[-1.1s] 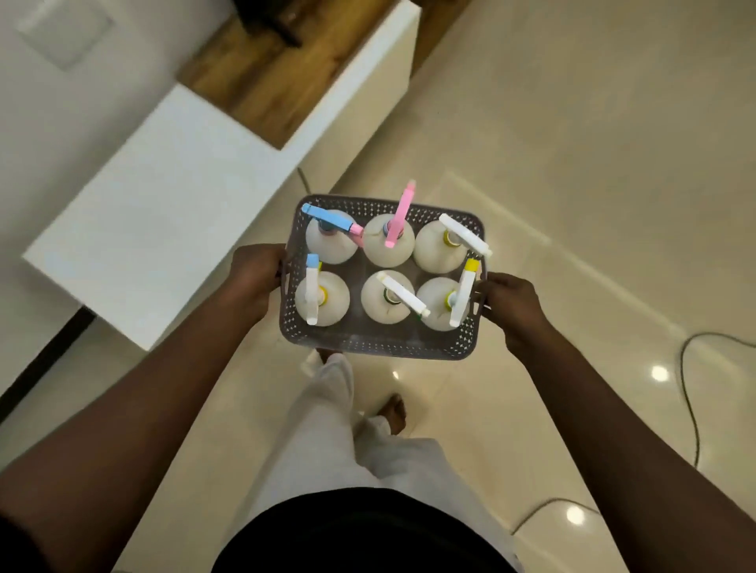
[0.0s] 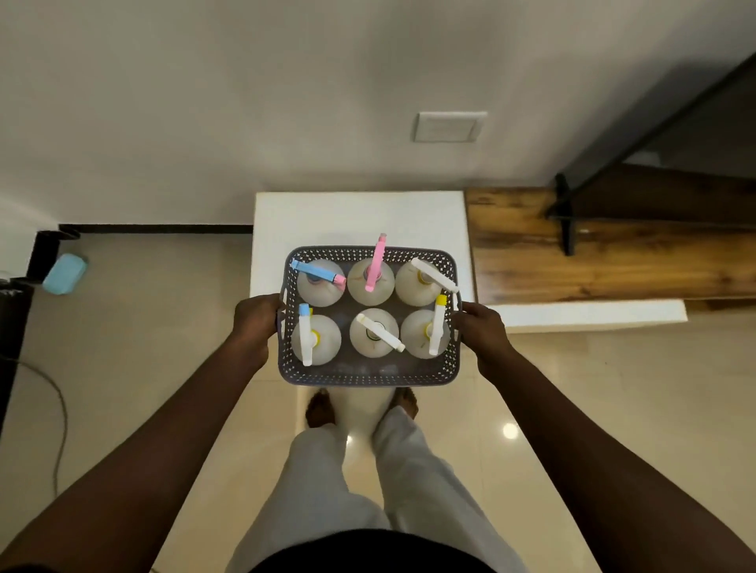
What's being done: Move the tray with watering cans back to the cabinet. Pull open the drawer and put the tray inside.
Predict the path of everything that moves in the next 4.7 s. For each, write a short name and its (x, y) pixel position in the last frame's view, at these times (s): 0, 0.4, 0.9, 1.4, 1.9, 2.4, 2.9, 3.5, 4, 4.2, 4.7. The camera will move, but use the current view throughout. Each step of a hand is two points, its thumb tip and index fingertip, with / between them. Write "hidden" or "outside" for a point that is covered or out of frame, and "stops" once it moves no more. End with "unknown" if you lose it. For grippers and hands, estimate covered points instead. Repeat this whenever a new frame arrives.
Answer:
gray perforated tray of spray bottles: (370, 317) (373, 283) (369, 273) (365, 269) stops
white cabinet drawer: hidden hidden hidden hidden hidden hidden (357, 334) (364, 362) (364, 378) (366, 382) (364, 387)
left hand: (286, 308)/(285, 300) (302, 283)/(303, 276) (303, 275)/(307, 270) (299, 272)/(306, 268) (260, 304)/(254, 296) (253, 324)/(253, 322) (250, 333)/(255, 329) (257, 394)/(248, 391) (256, 424)/(248, 421) (255, 434)/(248, 431) (257, 328)/(255, 319)
right hand: (456, 324)/(448, 321) (445, 283)/(439, 283) (434, 272)/(428, 272) (426, 266)/(422, 265) (446, 314)/(449, 308) (453, 331)/(455, 326) (450, 338)/(452, 337) (465, 390)/(469, 382) (466, 414)/(474, 412) (463, 423)/(471, 421) (454, 341)/(460, 330)

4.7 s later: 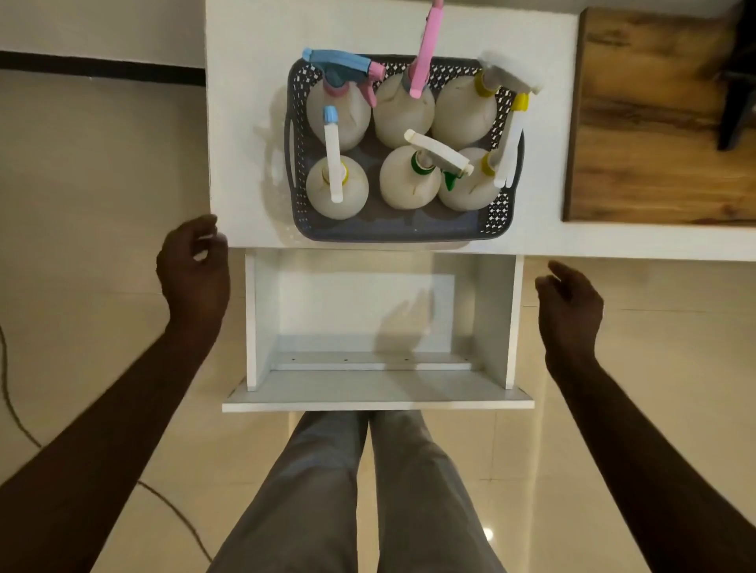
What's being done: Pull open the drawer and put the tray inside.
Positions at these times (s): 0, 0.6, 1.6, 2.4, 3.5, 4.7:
gray perforated tray of spray bottles: (404, 149) (403, 151) (405, 347) (387, 310) stops
white cabinet drawer: (380, 327) (380, 327) (380, 327) (380, 327) (380, 327) (381, 302)
left hand: (221, 243)/(217, 227) (292, 143)/(298, 139) (298, 336)/(303, 328) (314, 313)/(313, 304) (276, 350)/(280, 328) (230, 346)/(230, 352)
right hand: (539, 284)/(546, 266) (519, 171)/(508, 155) (510, 354)/(506, 337) (458, 318)/(458, 307) (484, 355)/(483, 335) (525, 345)/(526, 351)

